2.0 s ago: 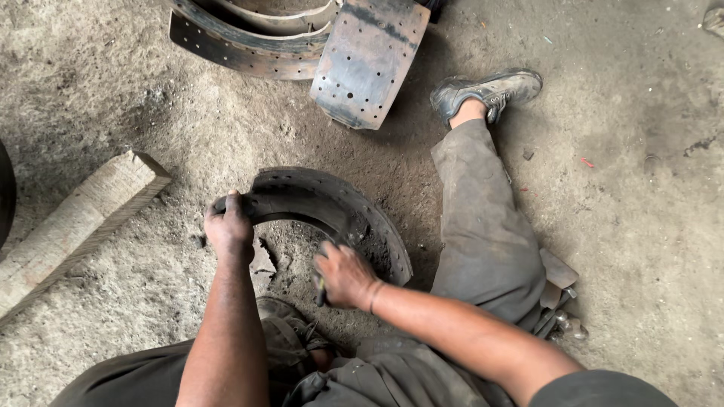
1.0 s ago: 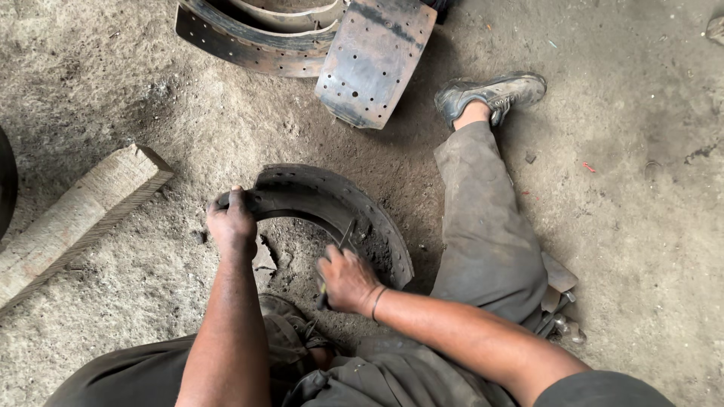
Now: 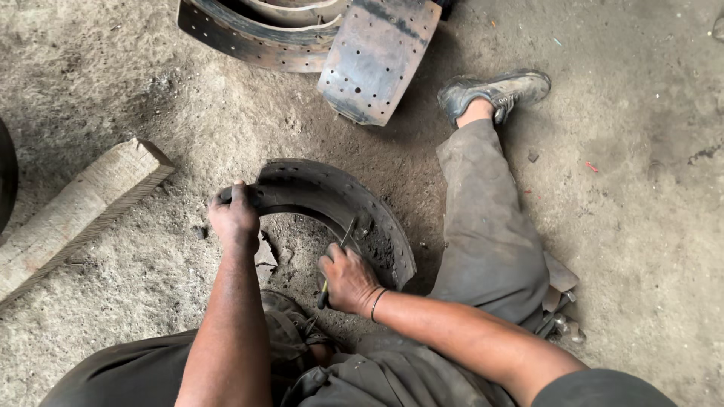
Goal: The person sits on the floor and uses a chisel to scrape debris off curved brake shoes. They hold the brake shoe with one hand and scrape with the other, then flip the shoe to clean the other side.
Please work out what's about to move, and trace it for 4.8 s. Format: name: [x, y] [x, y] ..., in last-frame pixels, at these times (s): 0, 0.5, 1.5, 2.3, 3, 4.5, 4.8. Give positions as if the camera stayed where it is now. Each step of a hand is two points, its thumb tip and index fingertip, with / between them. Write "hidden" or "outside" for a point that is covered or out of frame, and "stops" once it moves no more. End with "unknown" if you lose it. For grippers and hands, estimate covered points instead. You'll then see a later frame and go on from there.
dark curved brake shoe: [335, 202] [332, 203] [331, 203] [333, 200] [339, 205] [287, 219] [262, 229]
chisel with yellow-banded handle: [336, 262] [343, 268] [342, 280] [347, 284] [388, 215] [350, 264] [370, 231]
left hand: [239, 184]/[238, 189] [236, 186]/[236, 191] [234, 186]/[234, 191] [233, 183]/[227, 192] [232, 185]/[232, 198] [249, 176]/[197, 188] [228, 213]/[194, 214]
right hand: [330, 277]/[328, 273] [331, 280]/[336, 278] [327, 286]/[333, 281] [330, 289]/[341, 289] [376, 213]/[389, 216] [333, 262]/[340, 246] [359, 225]/[363, 222]

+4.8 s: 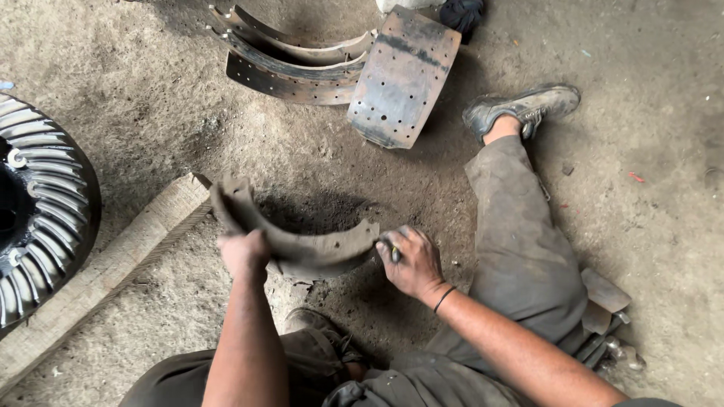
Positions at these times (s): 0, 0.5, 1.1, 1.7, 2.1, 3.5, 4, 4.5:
dark curved brake shoe: [292, 250] [282, 256] [301, 229] [253, 198] [262, 239] stops
chisel with yellow-banded handle: [391, 249] [375, 258] [387, 284] [395, 272] [430, 290] outside [301, 310] [400, 277]
left hand: [261, 235]/[232, 236] [246, 254]/[234, 255] [272, 211]/[258, 205] [308, 222]/[298, 213] [176, 304]/[142, 264] outside outside outside
right hand: [380, 243]/[384, 240] [382, 257]/[368, 239] [378, 282]/[384, 280] [379, 271]/[389, 270] [403, 298]/[410, 291] outside [289, 339]/[287, 314] [385, 295]/[391, 281]

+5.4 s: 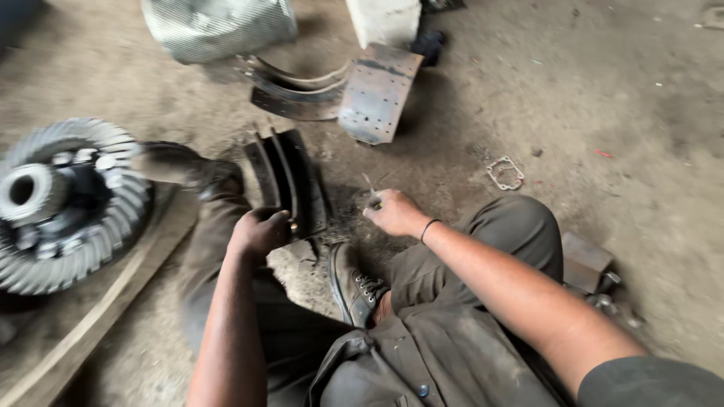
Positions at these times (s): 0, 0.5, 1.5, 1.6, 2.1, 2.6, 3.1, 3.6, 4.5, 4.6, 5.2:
dark curved brake shoe: [285, 183] [314, 175] [327, 198] [327, 193] [337, 191] stops
chisel with yellow-banded handle: [374, 198] [373, 219] [378, 229] [383, 209] [388, 195] [385, 200] [376, 200] [366, 216] [366, 212] [362, 210] [376, 224]
left hand: [287, 213]/[289, 218] [328, 217]/[297, 209] [342, 215]/[320, 225] [341, 213]/[330, 230] [361, 234]/[353, 234] [373, 240]/[349, 240] stops
right hand: [367, 213]/[370, 210] [365, 232]/[368, 229] [363, 226]/[366, 237] [365, 212]/[370, 223] [373, 211]/[386, 208] [370, 214]/[385, 210] [384, 210]/[377, 205] [368, 229]/[369, 217] [365, 229]/[369, 220] [364, 228]/[368, 220] [394, 239]/[381, 219]

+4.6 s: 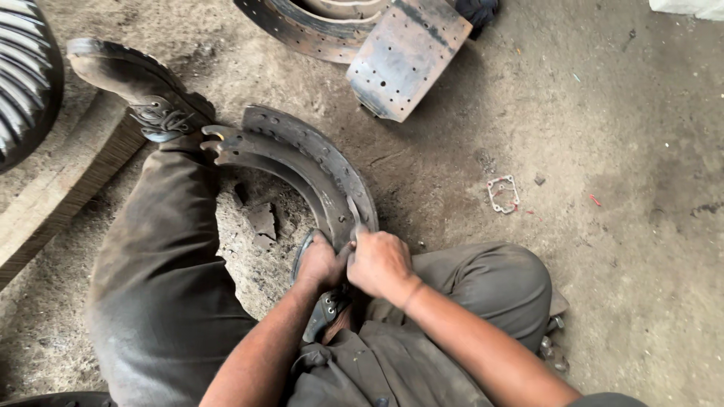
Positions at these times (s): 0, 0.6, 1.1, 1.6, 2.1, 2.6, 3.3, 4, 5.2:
chisel with yellow-banded handle: [360, 230] [369, 245] [363, 224] [371, 208] [374, 216] [358, 189] [358, 152] [369, 158] [369, 150]
right hand: [358, 258]/[364, 244] [387, 272]/[375, 239] [372, 236]/[366, 224] [385, 221]/[376, 219] [390, 232]/[376, 218] [349, 197]/[348, 195] [348, 159]/[354, 162] [360, 157]/[365, 160] [357, 154]/[361, 157]

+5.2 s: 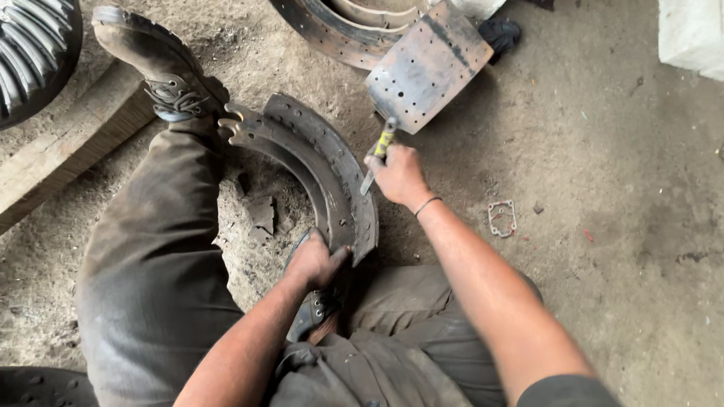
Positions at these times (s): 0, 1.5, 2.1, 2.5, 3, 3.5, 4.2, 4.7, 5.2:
dark curved brake shoe: [320, 162] [322, 161] [319, 162] [323, 162] [323, 160] [322, 156] [306, 197] [334, 170] [322, 162]
chisel with yellow-banded handle: [378, 156] [392, 171] [388, 163] [392, 163] [385, 155] [381, 153] [370, 207] [381, 169] [377, 182]
left hand: [346, 251]/[314, 241] [345, 249]/[316, 238] [345, 250]/[316, 239] [346, 250]/[316, 237] [345, 251]/[317, 238] [344, 247]/[314, 232] [350, 189]/[321, 180] [360, 256]/[325, 234] [354, 245]/[315, 222]
right hand: [366, 158]/[369, 162] [380, 172]/[387, 183] [381, 169]/[382, 170] [381, 166]/[381, 166] [374, 163]/[375, 166] [368, 159]/[370, 163] [372, 194]/[385, 192] [370, 174]/[380, 176] [359, 184]/[361, 186]

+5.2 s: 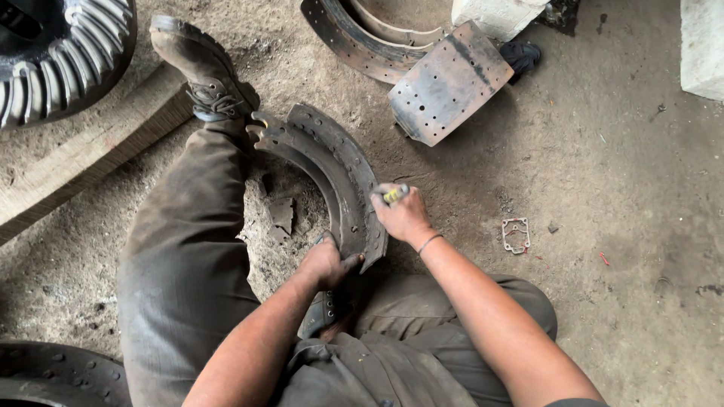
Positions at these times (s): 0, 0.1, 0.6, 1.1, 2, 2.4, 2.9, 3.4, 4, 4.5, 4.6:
dark curved brake shoe: [336, 173] [336, 169] [335, 165] [404, 182] [342, 166] [341, 164] [339, 167] [339, 163] [340, 165] [368, 172] [387, 178]
chisel with yellow-banded handle: [390, 197] [389, 208] [389, 212] [450, 251] [404, 219] [401, 212] [398, 225] [398, 233] [398, 234] [432, 229] [454, 219]
left hand: [360, 258]/[323, 231] [360, 257]/[323, 237] [360, 255]/[322, 235] [430, 265]/[402, 259] [361, 261]/[333, 234] [361, 255]/[329, 227] [356, 254]/[325, 225] [355, 253]/[328, 229] [357, 255]/[330, 230] [365, 268]/[368, 255] [356, 294]/[372, 278]
right hand: [372, 197]/[374, 200] [375, 208]/[376, 213] [372, 216]/[372, 218] [433, 249]/[441, 251] [385, 217]/[385, 217] [384, 214]/[385, 213] [384, 221]/[385, 222] [385, 224]/[391, 241] [383, 223]/[388, 239] [418, 248]/[400, 227] [427, 237]/[415, 216]

